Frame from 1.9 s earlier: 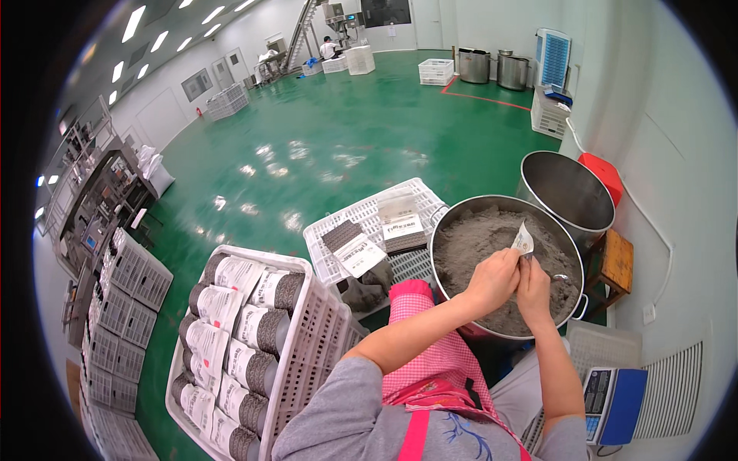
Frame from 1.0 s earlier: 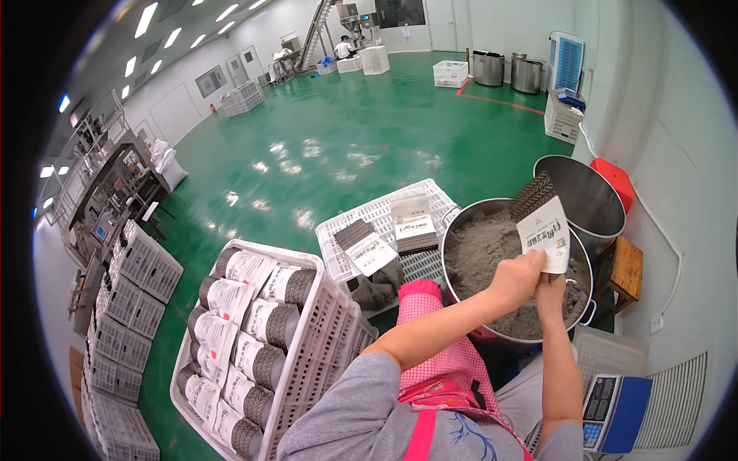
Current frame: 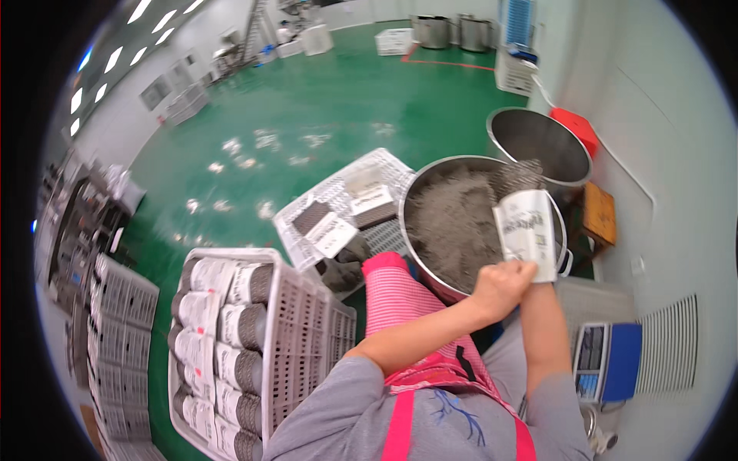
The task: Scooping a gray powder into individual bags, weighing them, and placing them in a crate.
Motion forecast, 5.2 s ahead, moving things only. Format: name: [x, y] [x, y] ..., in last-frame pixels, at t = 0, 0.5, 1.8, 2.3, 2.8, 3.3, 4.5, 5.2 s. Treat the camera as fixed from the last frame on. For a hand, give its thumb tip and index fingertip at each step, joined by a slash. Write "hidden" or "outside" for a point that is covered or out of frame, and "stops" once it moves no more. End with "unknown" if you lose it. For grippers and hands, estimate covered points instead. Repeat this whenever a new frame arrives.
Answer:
white and dark patterned pouch: [525, 225] [528, 250] [447, 313] [414, 218] [404, 193] [453, 170] [468, 156] [462, 171]
large metal scoop: [543, 236] [543, 236] [543, 236] [517, 230] [498, 214] [535, 172] [550, 180] [544, 170]
left hand: [525, 277]/[525, 273] [499, 249]/[502, 233] [446, 313]/[447, 300] [403, 230]/[400, 221] [393, 205]/[392, 200] [454, 165]/[454, 163] [466, 139]/[468, 137] [465, 159]/[468, 155]
right hand: [530, 223]/[521, 210] [508, 255]/[502, 235] [503, 268]/[490, 256] [536, 224]/[538, 218] [523, 208]/[522, 208] [571, 173]/[569, 173] [579, 176]/[575, 173] [577, 169]/[576, 167]

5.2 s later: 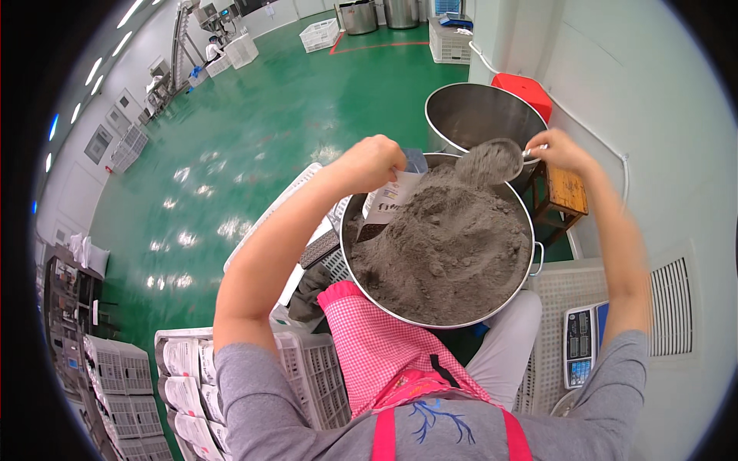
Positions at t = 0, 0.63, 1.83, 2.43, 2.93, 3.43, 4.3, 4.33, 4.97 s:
white and dark patterned pouch: [390, 196] [434, 206] [383, 208] [428, 207] [414, 204] [431, 215] [619, 325] [622, 330] [632, 348]
large metal scoop: [494, 161] [482, 133] [475, 216] [469, 144] [470, 250] [481, 235] stops
small long-handled metal spoon: hidden hidden hidden hidden hidden hidden [578, 424] [578, 424] [563, 418]
left hand: [391, 179]/[394, 173] [436, 182]/[439, 179] [371, 196]/[372, 190] [426, 184]/[428, 178] [395, 194]/[400, 192] [419, 210]/[420, 206] [631, 319]/[631, 318] [632, 324]/[633, 324] [631, 305]/[645, 309]
right hand: [534, 154]/[531, 151] [529, 108]/[526, 106] [507, 209]/[508, 207] [521, 113]/[515, 110] [499, 247]/[501, 243] [454, 139]/[460, 141] [631, 395]/[629, 393] [622, 406]/[620, 404] [568, 439]/[573, 439]

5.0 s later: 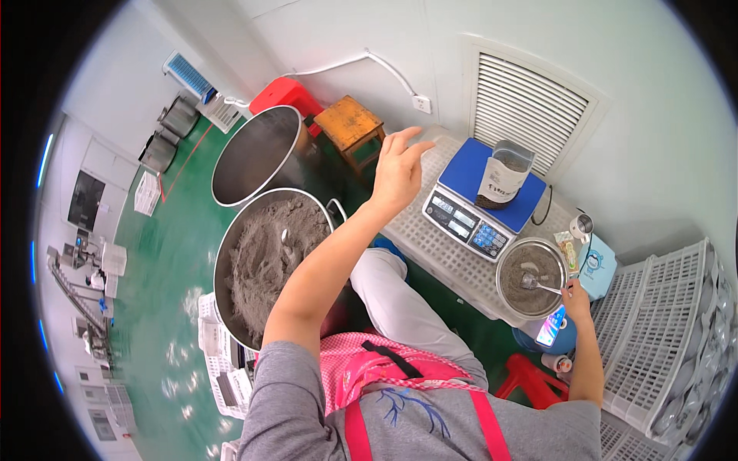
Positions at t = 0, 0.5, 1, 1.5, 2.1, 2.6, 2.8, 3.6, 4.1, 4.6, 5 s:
small long-handled metal spoon: [534, 282] [533, 285] [533, 268] [560, 179] [514, 153] [518, 142] [554, 154] [554, 285] [559, 265] [503, 153] [562, 163]
left hand: [418, 161]/[434, 146] [399, 189]/[410, 179] [408, 256]/[414, 248] stops
right hand: [564, 291]/[569, 285] [565, 294]/[571, 291] [560, 273]/[556, 274] [623, 186]/[611, 185] [561, 137]/[552, 141] [587, 133]/[578, 136] [628, 165]/[619, 162] [592, 292]/[585, 292] [601, 275]/[594, 275] [581, 146]/[571, 143] [628, 191]/[620, 185]

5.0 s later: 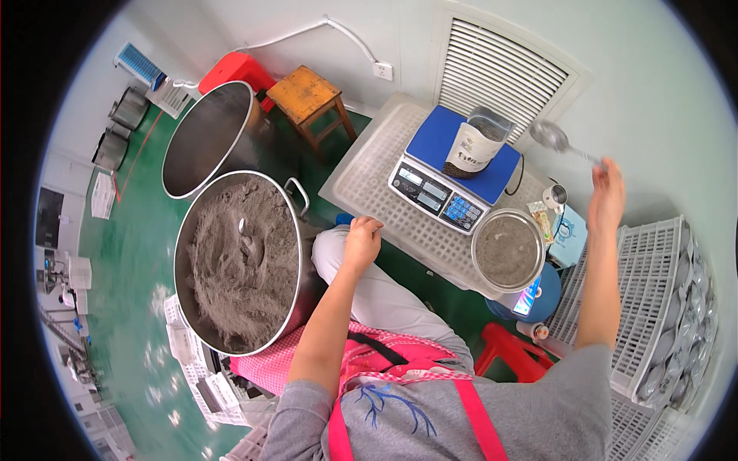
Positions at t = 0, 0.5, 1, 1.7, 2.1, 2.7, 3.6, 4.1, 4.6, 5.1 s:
white and dark patterned pouch: [476, 144] [476, 144] [478, 148] [438, 227] [436, 233] [432, 230] [345, 244] [230, 455] outside outside
small long-handled metal spoon: [555, 138] [519, 252] [513, 260] [513, 260] [513, 260] hidden hidden hidden hidden hidden
left hand: [377, 231]/[382, 226] [380, 233]/[385, 227] [463, 145]/[460, 135] [424, 238]/[420, 219] [403, 235]/[413, 227] [407, 242]/[412, 232] [315, 285]/[313, 270] outside outside outside
right hand: [612, 168]/[603, 161] [561, 259]/[558, 259] [502, 146]/[498, 143] [459, 232]/[456, 223] [467, 232]/[463, 225] [458, 224]/[453, 219] [338, 229]/[332, 230] [217, 418]/[215, 421] [254, 431]/[256, 433] [265, 418]/[266, 420]

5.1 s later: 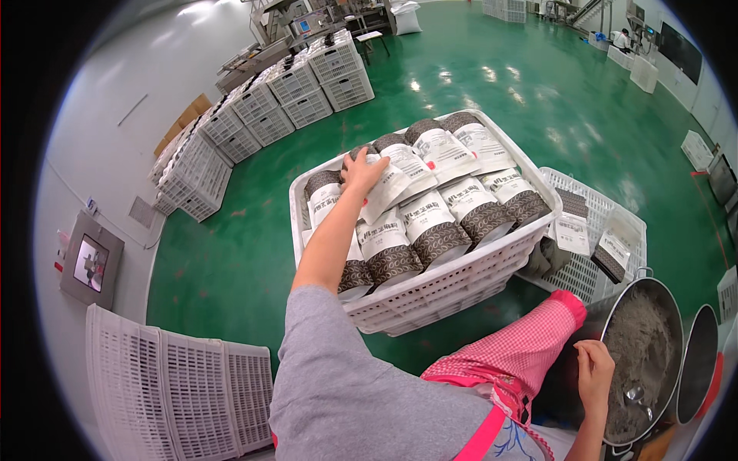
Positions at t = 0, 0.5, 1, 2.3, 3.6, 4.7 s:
white and dark patterned pouch: [571, 222] [571, 222] [571, 222] [575, 216] [661, 367] [668, 351]
left hand: [389, 162]/[365, 149] [383, 165]/[370, 147] [603, 239]/[608, 237] [561, 242]/[559, 238] [646, 404]/[651, 398] [649, 354]/[655, 345]
right hand: [585, 350]/[582, 346] [586, 359]/[585, 354] [598, 399]/[597, 395] [597, 412]/[597, 408] [651, 405]/[650, 396] [653, 376]/[642, 386]

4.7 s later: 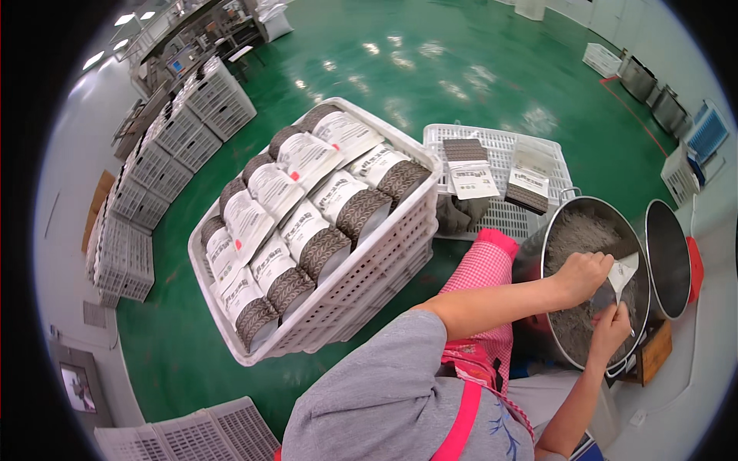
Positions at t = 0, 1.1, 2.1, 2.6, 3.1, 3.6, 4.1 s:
white and dark patterned pouch: [622, 273] [614, 299] [571, 343] [546, 338] [568, 294] [598, 260] [623, 240]
large metal scoop: [624, 315] [624, 315] [624, 315] [610, 315] [642, 316] [613, 304] [669, 270]
left hand: [600, 281]/[603, 269] [585, 360]/[591, 353] [552, 375]/[582, 363] [540, 347]/[547, 336] [559, 306]/[566, 295] [589, 266]/[598, 262] [638, 249]/[640, 247]
right hand: [616, 299]/[606, 312] [608, 295]/[616, 273] [552, 367]/[557, 356] [620, 319]/[627, 314] [658, 324]/[658, 323] [630, 322]/[629, 320] [694, 296]/[692, 292]

